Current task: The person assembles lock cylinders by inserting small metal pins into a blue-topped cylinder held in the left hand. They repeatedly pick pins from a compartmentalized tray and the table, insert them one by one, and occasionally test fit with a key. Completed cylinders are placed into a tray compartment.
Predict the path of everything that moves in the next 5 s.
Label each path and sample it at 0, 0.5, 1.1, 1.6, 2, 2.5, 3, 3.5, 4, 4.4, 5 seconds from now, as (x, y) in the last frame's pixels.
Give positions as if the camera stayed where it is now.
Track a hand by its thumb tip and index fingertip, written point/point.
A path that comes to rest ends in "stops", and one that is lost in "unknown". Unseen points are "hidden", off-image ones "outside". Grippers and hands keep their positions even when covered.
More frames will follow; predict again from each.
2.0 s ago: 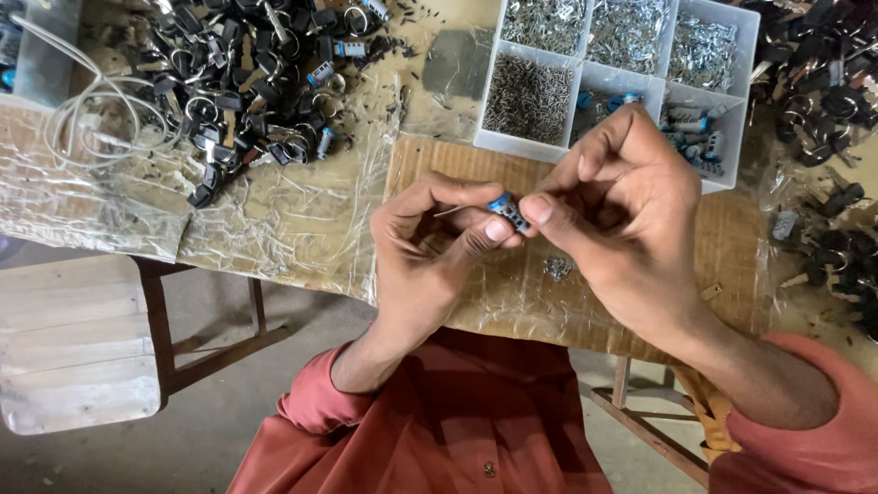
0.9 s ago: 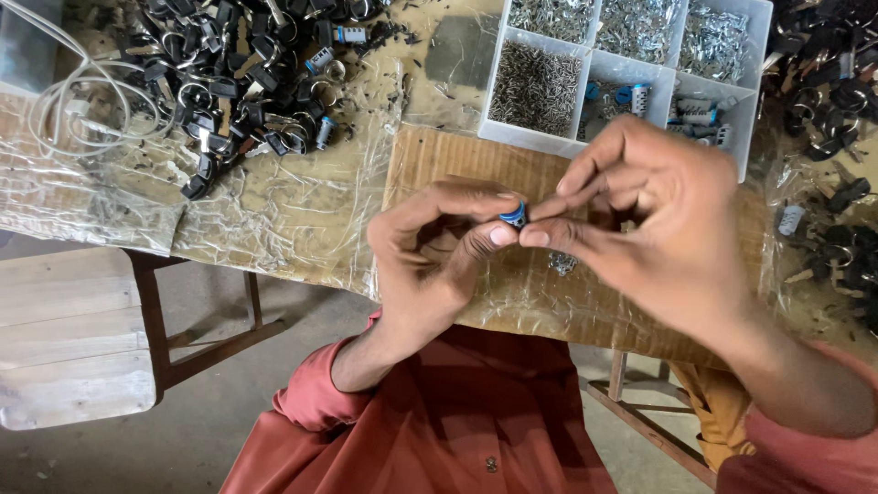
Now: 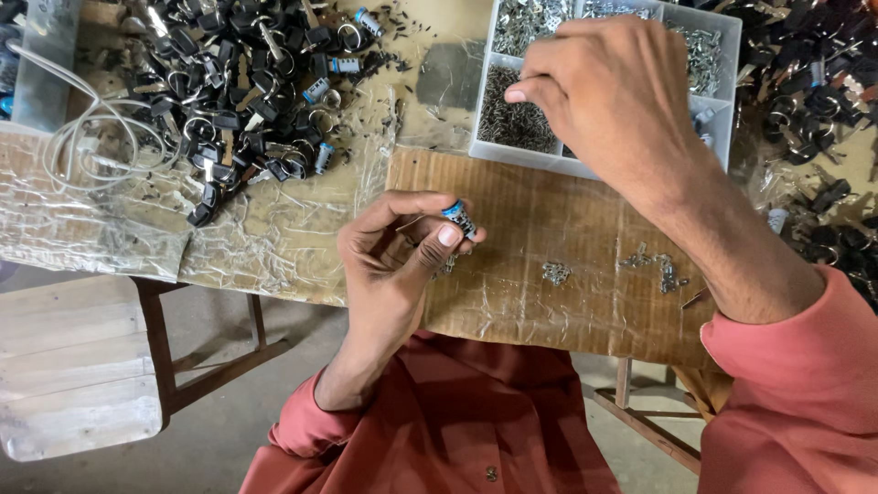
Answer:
blue-topped lock cylinder: (460, 220) (472, 214) (486, 210) (486, 210) (488, 213) (491, 216) (489, 210) (501, 215) (509, 217) (511, 224) (525, 228)
left hand: (456, 233)/(450, 205) (460, 225)/(462, 197) (484, 228)/(480, 195) (482, 229)/(476, 199) (482, 227)/(479, 197) (483, 226)/(481, 195) (484, 226)/(478, 192) (496, 230)/(488, 196) (502, 234)/(498, 194) (508, 242)/(508, 206) (512, 243)/(514, 207)
right hand: (526, 85)/(537, 79) (554, 66)/(538, 83) (514, 213)/(505, 203) (513, 207)/(520, 142) (511, 207)/(500, 165) (542, 131)/(540, 111) (538, 144)/(539, 117) (546, 205)/(542, 192) (540, 213)/(546, 167) (541, 234)/(530, 165) (592, 218)/(599, 144)

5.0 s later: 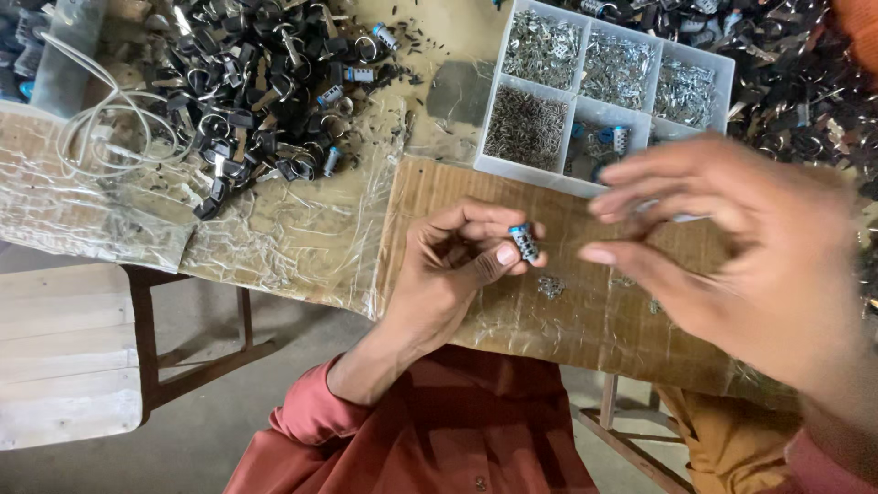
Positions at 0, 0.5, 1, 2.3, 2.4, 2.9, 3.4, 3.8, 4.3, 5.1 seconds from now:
blue-topped lock cylinder: (524, 242) (500, 255) (555, 250) (388, 337) (393, 337) (397, 324) (528, 365) (540, 444) (536, 372) (484, 432)
black-headed keys on a ring: hidden hidden (876, 291) (734, 319) stops
left hand: (510, 254)/(514, 221) (486, 252)/(492, 241) (543, 251)/(545, 240) (371, 339)/(377, 318) (374, 337)/(380, 313) (392, 325)/(397, 306) (516, 362)/(531, 344) (529, 443)/(538, 425) (526, 371)/(539, 351) (476, 434)/(479, 423)
right hand: (589, 234)/(600, 166) outside (852, 289)/outside (496, 343)/(498, 303) (460, 349)/(466, 285) (464, 332)/(464, 331) (555, 352)/(545, 355) (538, 408)/(565, 389) (568, 375)/(573, 369) (484, 405)/(517, 380)

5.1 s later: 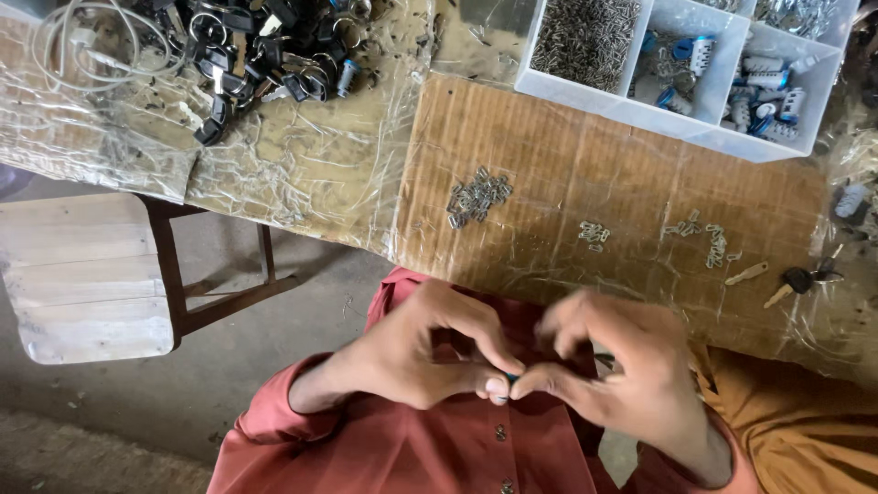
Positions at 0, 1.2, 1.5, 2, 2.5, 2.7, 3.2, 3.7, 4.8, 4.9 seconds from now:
blue-topped lock cylinder: (509, 384) (580, 348) (565, 349) (444, 300) (547, 310) (549, 308) (542, 330) (576, 319) (598, 320) (598, 321)
left hand: (501, 386)/(504, 375) (563, 349)/(589, 333) (555, 360)/(573, 343) (442, 300)/(445, 280) (536, 316)/(550, 289) (540, 319)/(556, 296) (544, 342)/(540, 332) (569, 320)/(580, 301) (585, 328)/(606, 300) (583, 329)/(605, 301)
right hand: (510, 357)/(550, 335) (605, 359)/(606, 355) (583, 344)/(586, 347) (501, 300)/(517, 261) (584, 306)/(591, 311) (569, 317)/(571, 316) (602, 306)/(667, 251) (650, 321)/(669, 310) (634, 340)/(647, 332) (635, 335)/(653, 330)

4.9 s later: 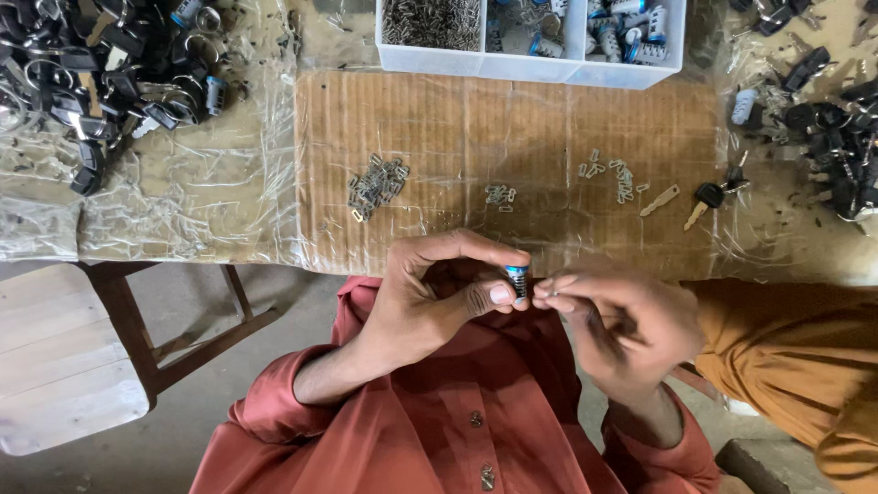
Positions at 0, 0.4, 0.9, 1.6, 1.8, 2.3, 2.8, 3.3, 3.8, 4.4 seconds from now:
blue-topped lock cylinder: (519, 281) (518, 298) (479, 278) (518, 290) (538, 297) (548, 312) (532, 238) (537, 198) (534, 204) (629, 417)
black-headed keys on a ring: (716, 193) (716, 193) (716, 193) (716, 193) (716, 193) (716, 193) (753, 202) (729, 199) (690, 199) (631, 339)
left hand: (508, 292)/(521, 260) (519, 315)/(524, 287) (477, 294)/(478, 262) (501, 304)/(518, 280) (534, 322)/(541, 288) (546, 327)/(552, 310) (521, 256)/(535, 218) (529, 221)/(538, 190) (522, 213)/(533, 190) (534, 325)/(571, 295)
right hand: (560, 287)/(570, 277) (549, 307)/(544, 301) (513, 287)/(503, 279) (535, 334)/(546, 331) (547, 348)/(561, 347) (660, 255)/(666, 242) (734, 210)/(778, 170) (699, 218)/(732, 189) (623, 222)/(658, 216) (643, 392)/(651, 392)

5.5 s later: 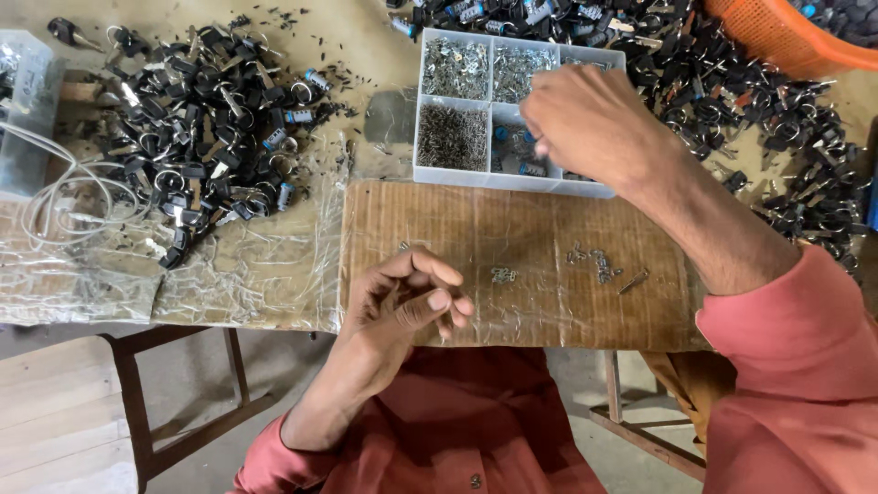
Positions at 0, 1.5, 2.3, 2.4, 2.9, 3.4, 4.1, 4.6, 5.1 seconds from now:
blue-topped lock cylinder: hidden (449, 243) (443, 246) (441, 247) (441, 249) (439, 249) (436, 246) (407, 251) (428, 240)
left hand: (441, 293)/(453, 282) (434, 248)/(437, 222) (436, 252)/(433, 230) (435, 252)/(432, 230) (434, 256)/(432, 233) (430, 254)/(430, 232) (426, 254)/(424, 234) (398, 259)/(394, 242) (420, 251)/(415, 228)
right hand: (568, 122)/(564, 123) (488, 135)/(482, 133) (455, 223)/(469, 198) (456, 223)/(472, 192) (457, 235)/(459, 207) (457, 235)/(464, 182) (463, 160)/(458, 154) (473, 117)/(470, 118) (454, 235)/(444, 195)

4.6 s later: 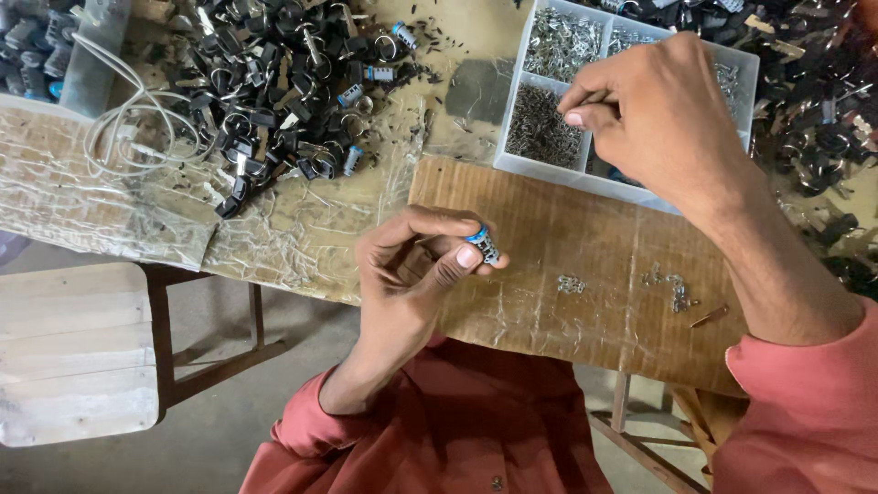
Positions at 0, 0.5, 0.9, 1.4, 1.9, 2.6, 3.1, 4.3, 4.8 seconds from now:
blue-topped lock cylinder: (483, 246) (504, 237) (503, 240) (511, 250) (512, 246) (498, 254) (511, 236) (487, 242) (502, 241)
left hand: (471, 253)/(471, 234) (494, 246)/(492, 221) (496, 254)/(490, 229) (502, 259)/(497, 234) (509, 261)/(497, 236) (487, 264)/(482, 240) (503, 249)/(499, 223) (476, 244)/(473, 236) (493, 239)/(485, 236)
right hand: (572, 105)/(568, 107) (539, 238)/(539, 193) (529, 226)/(548, 192) (539, 245)/(559, 216) (539, 241)/(545, 202) (553, 138)/(564, 127) (567, 233)/(578, 200) outside (749, 426)/(751, 426)

